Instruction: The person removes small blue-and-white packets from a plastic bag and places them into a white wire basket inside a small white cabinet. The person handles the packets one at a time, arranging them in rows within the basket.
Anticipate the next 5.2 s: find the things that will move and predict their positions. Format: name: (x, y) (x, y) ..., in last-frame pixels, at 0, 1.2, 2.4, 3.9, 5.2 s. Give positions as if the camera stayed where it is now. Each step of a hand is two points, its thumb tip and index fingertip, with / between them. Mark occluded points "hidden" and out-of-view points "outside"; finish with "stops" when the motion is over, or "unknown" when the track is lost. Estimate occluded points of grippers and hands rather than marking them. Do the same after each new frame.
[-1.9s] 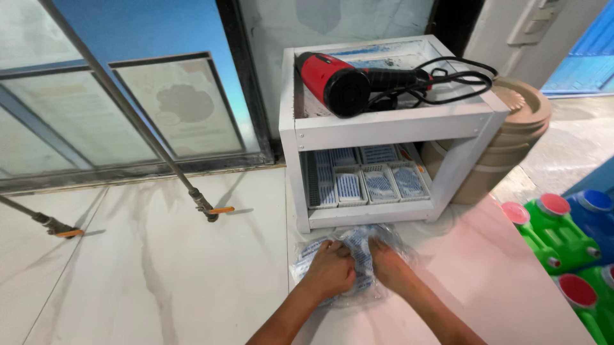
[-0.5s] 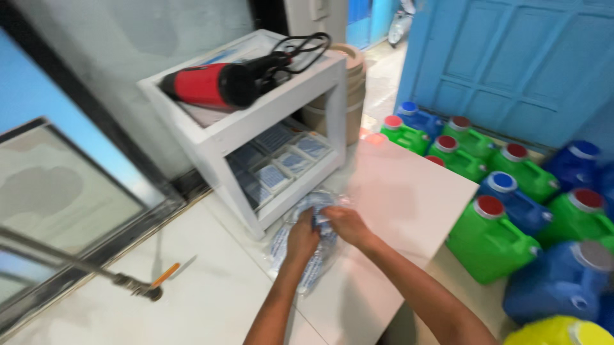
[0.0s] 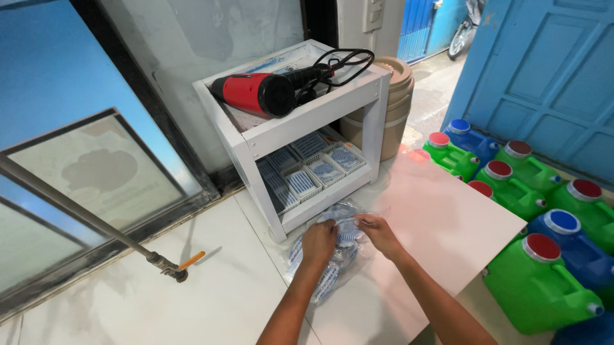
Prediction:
clear plastic bag of packets: (328, 251) (343, 244) (342, 237) stops
bunch of blue-and-white packets: (347, 231) (349, 223) (312, 237) (309, 255) (311, 243)
left hand: (336, 229)/(334, 226) (341, 231)/(339, 218) (312, 239)/(297, 221) (302, 260)/(302, 244) (297, 243)/(304, 238)
right hand: (356, 225)/(354, 220) (361, 236)/(352, 209) (325, 244)/(320, 233) (324, 262)/(316, 250) (324, 256)/(312, 241)

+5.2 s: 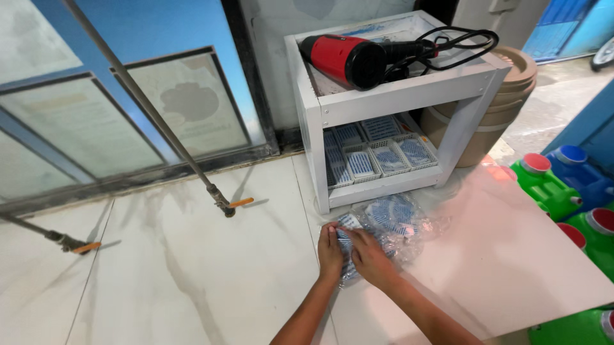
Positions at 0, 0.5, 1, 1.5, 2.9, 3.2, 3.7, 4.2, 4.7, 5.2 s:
bunch of blue-and-white packets: (345, 233) (366, 194) (370, 174) (373, 174) hidden hidden hidden hidden hidden hidden
bunch of blue-and-white packets: hidden hidden hidden hidden hidden hidden hidden (376, 227) (382, 215) (369, 210)
left hand: (331, 229)/(339, 226) (364, 200)/(355, 190) (358, 171)/(364, 173) (361, 169)/(361, 178) (378, 240)/(376, 241) (371, 238)/(372, 211) (371, 239)/(372, 212) (369, 238)/(372, 212) (384, 222)/(372, 215) (365, 208)/(364, 205)
right hand: (355, 249)/(346, 231) (377, 200)/(375, 192) (379, 173)/(377, 166) (378, 176)/(376, 170) (396, 242)/(388, 227) (378, 236)/(376, 226) (375, 231)/(376, 220) (384, 225)/(379, 221) (387, 218)/(382, 214) (378, 213)/(375, 203)

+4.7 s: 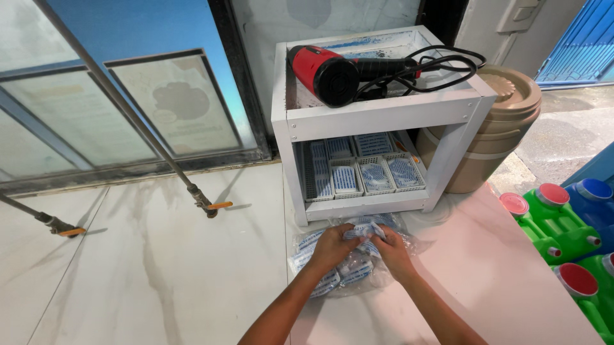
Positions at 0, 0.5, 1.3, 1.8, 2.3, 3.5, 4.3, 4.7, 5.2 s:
bunch of blue-and-white packets: (364, 231) (350, 223) (337, 211) (352, 215) (355, 217) (358, 219) (357, 222) (360, 213) (357, 211)
left hand: (361, 240)/(353, 229) (345, 221)/(346, 218) (328, 214)/(329, 209) (349, 221)/(349, 215) (351, 224)/(354, 221) (355, 224)/(357, 219) (353, 224)/(357, 218) (348, 223)/(356, 209) (353, 220)/(356, 208)
right hand: (370, 235)/(366, 230) (360, 229)/(360, 217) (365, 233)/(362, 229) (369, 223)/(367, 221) (373, 221)/(369, 223) (376, 212)/(374, 209) (382, 182)/(380, 172) (377, 197)/(375, 187) (393, 193)/(393, 184)

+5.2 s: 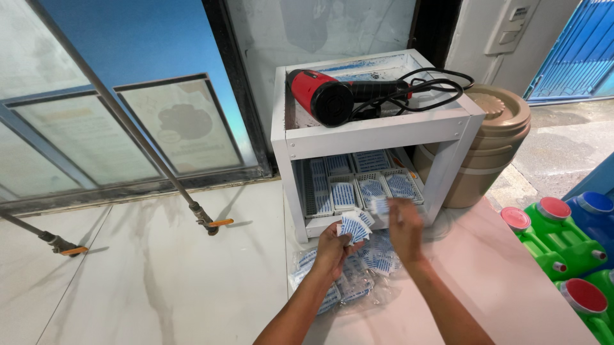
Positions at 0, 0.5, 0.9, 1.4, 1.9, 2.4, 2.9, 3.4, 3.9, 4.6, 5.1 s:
bunch of blue-and-white packets: (355, 226) (357, 226) (354, 217) (316, 262) (315, 263) (372, 183) (372, 192) (372, 194) (375, 192) (371, 191) (370, 190)
left hand: (351, 235)/(353, 223) (351, 235)/(354, 219) (345, 218)/(351, 199) (310, 265)/(311, 240) (309, 267)/(311, 252) (325, 255)/(319, 233) (316, 255)/(319, 239) (364, 272)/(362, 271) (358, 271)/(362, 263) (360, 264)/(359, 257) (355, 266)/(359, 256)
right hand: (389, 207)/(389, 199) (363, 225)/(357, 203) (359, 216)/(354, 204) (327, 261)/(317, 249) (325, 266)/(317, 256) (378, 187)/(376, 179) (375, 197)/(375, 195) (372, 195)/(377, 186) (389, 184)/(381, 178) (379, 187)/(375, 183) (381, 188)/(378, 187)

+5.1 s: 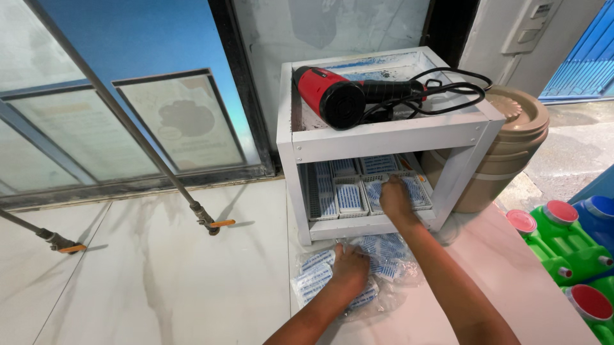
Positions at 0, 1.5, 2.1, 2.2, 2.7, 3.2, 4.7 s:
clear plastic bag of packets: (359, 272) (361, 277) (365, 280) (362, 277) (362, 278) (365, 273) (370, 278)
bunch of blue-and-white packets: hidden hidden hidden hidden hidden (403, 269) (326, 256)
left hand: (361, 272)/(365, 261) (374, 274)/(374, 264) (381, 271)/(388, 261) (383, 275)/(385, 263) (394, 269)/(401, 261) (398, 260)/(399, 258) (326, 263)/(327, 261)
right hand: (389, 191)/(386, 190) (399, 273)/(396, 269) (400, 280)/(402, 263) (401, 285)/(405, 272) (416, 276)/(415, 262) (420, 276)/(415, 269) (324, 259)/(326, 249)

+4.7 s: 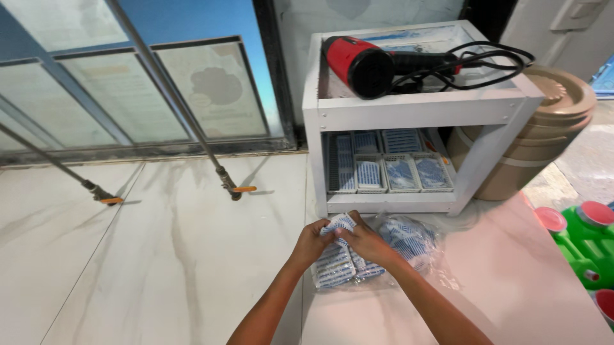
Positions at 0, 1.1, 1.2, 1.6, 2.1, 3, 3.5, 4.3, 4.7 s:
bunch of blue-and-white packets: (339, 226) (330, 245) (332, 243) (331, 244) (336, 240) (336, 237) (337, 238) (338, 234) (364, 205)
left hand: (338, 233)/(339, 231) (328, 258)/(325, 231) (328, 257)/(328, 235) (331, 253)/(329, 241) (332, 230)/(334, 232) (325, 228)/(332, 233) (330, 233)/(332, 234) (324, 226)/(336, 230) (318, 218)/(325, 212)
right hand: (336, 228)/(339, 220) (344, 258)/(329, 236) (343, 256)/(335, 231) (342, 253)/(337, 229) (346, 247)/(341, 224) (348, 251)/(338, 231) (347, 250)/(341, 233) (347, 247)/(339, 230) (371, 213)/(367, 196)

